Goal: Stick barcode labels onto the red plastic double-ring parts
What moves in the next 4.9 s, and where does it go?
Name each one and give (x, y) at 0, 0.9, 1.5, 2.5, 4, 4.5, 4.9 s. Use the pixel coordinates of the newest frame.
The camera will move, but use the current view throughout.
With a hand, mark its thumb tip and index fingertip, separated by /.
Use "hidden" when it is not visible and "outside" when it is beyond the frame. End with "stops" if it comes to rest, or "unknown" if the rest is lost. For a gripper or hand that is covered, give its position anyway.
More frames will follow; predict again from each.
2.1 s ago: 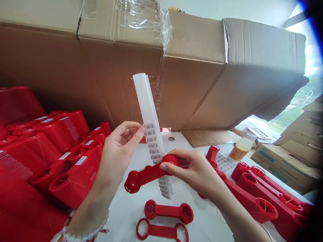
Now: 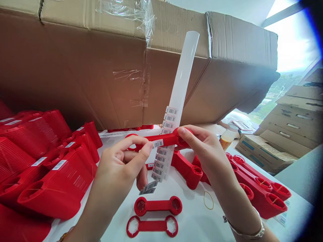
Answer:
white barcode label backing strip: (173, 111) (171, 113) (163, 118) (163, 128) (170, 120) (174, 120) (169, 125)
bunch of red plastic double-ring parts: (158, 141) (155, 137) (144, 144) (151, 142) (156, 139) (159, 139) (158, 139)
small barcode sticker: (158, 143) (156, 138) (144, 145) (157, 143) (166, 140) hidden hidden
small barcode sticker: (151, 185) (93, 109) (103, 112) hidden hidden hidden hidden
small barcode sticker: (147, 191) (111, 146) (88, 117) hidden hidden hidden hidden
left hand: (152, 141)/(154, 149) (136, 141)/(109, 137) (157, 145)/(136, 130) unknown
right hand: (176, 127)/(171, 135) (174, 124)/(167, 131) (164, 133)/(157, 136) (171, 139)/(162, 141) (178, 137)/(167, 137) (184, 136)/(178, 141) (185, 136)/(181, 144)

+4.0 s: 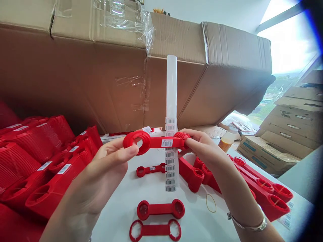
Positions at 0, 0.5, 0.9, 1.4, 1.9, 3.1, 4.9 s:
white barcode label backing strip: (171, 124) (174, 123) (170, 128) (164, 134) (162, 137) (166, 139) (169, 156)
bunch of red plastic double-ring parts: (157, 142) (160, 142) (160, 142) (156, 150) (156, 154) (156, 150) (153, 142)
small barcode sticker: hidden hidden hidden (156, 155) (157, 157) (156, 152) (159, 141)
small barcode sticker: hidden hidden hidden (148, 201) (150, 193) hidden hidden
right hand: (179, 140)/(169, 140) (184, 138)/(179, 144) (186, 139)/(182, 147) (180, 144)/(178, 154) (180, 145)/(176, 155) (181, 145)/(177, 155) (171, 144)/(172, 149)

